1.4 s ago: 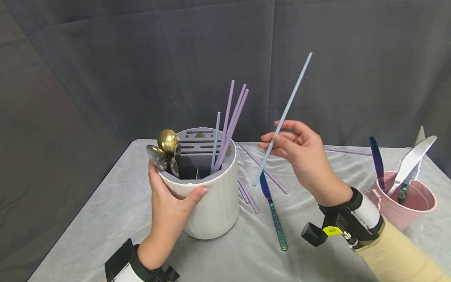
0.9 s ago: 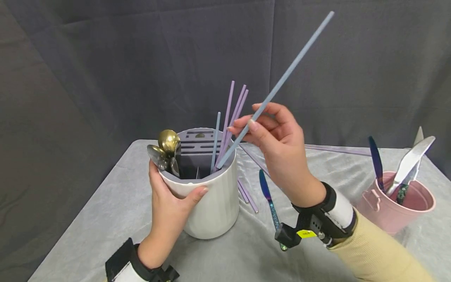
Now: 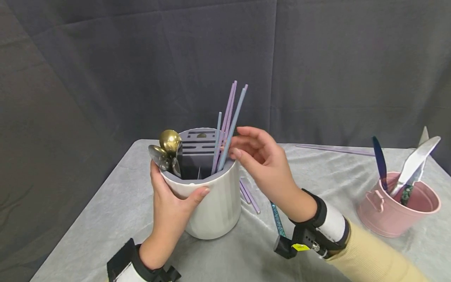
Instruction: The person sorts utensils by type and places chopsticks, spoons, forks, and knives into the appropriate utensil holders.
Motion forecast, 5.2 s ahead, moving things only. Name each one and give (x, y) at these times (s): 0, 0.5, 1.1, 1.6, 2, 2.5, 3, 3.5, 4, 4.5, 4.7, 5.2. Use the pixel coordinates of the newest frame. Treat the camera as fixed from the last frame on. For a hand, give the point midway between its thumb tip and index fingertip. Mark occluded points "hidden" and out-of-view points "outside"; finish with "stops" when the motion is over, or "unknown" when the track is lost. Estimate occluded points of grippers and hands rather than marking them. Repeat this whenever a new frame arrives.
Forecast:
purple chopstick: (244, 185) (244, 185) (244, 185) (244, 185) (245, 183) (249, 165) (269, 125) (278, 94) (224, 118) (221, 124) (223, 126) (230, 126)
right hand: (236, 144) (251, 154) (243, 180) (245, 183) (245, 182) (249, 171) (260, 142) (245, 127) (217, 151) (216, 154) (217, 153) (246, 142)

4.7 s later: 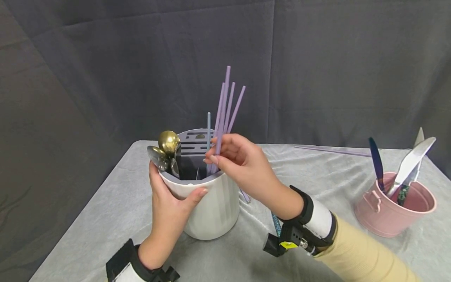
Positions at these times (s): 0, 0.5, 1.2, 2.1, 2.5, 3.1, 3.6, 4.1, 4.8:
purple chopstick: (243, 193) (243, 193) (243, 193) (241, 180) (246, 163) (277, 110) (266, 96) (235, 121) (231, 137)
right hand: (215, 153) (245, 143) (241, 173) (246, 179) (250, 174) (258, 133) (238, 133) (221, 145) (221, 144)

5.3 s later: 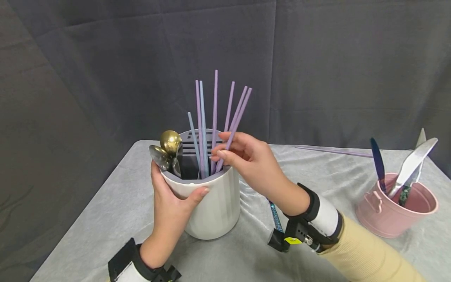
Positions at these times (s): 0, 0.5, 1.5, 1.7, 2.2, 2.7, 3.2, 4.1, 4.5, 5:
purple chopstick: (231, 138) (198, 133) stops
purple chopstick: (260, 166) (260, 166) (263, 168) (266, 166) (276, 137) (302, 97) (253, 105) (232, 130) stops
right hand: (219, 148) (251, 139) (268, 174) (270, 173) (271, 154) (268, 124) (232, 140) (223, 149) (242, 143) (275, 147)

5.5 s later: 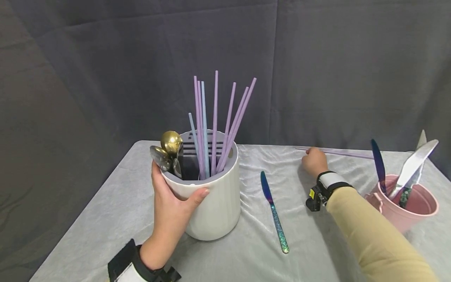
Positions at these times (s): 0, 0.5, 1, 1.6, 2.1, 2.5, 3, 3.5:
purple chopstick: (335, 153) (335, 153) (335, 156) (337, 160) (336, 167) (333, 170) (306, 153) (335, 105)
right hand: (304, 154) (314, 154) (314, 156) (316, 156) (316, 159) (309, 160) (296, 149) (319, 107)

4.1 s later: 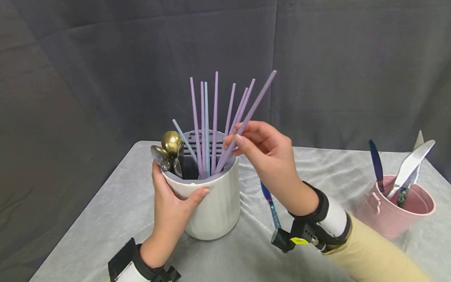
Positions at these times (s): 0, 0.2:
purple chopstick: (242, 128) (230, 130)
right hand: (235, 137) (226, 145)

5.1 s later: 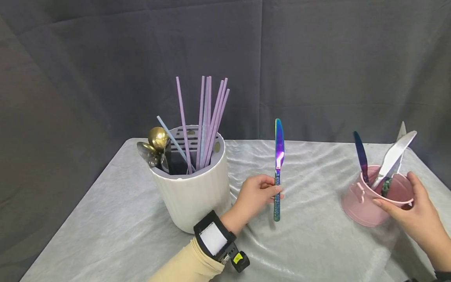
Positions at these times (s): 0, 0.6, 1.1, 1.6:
iridescent knife with glittery handle: (278, 169) (339, 144) (368, 146) (373, 169)
left hand: (280, 186) (345, 159) (372, 160) (369, 173)

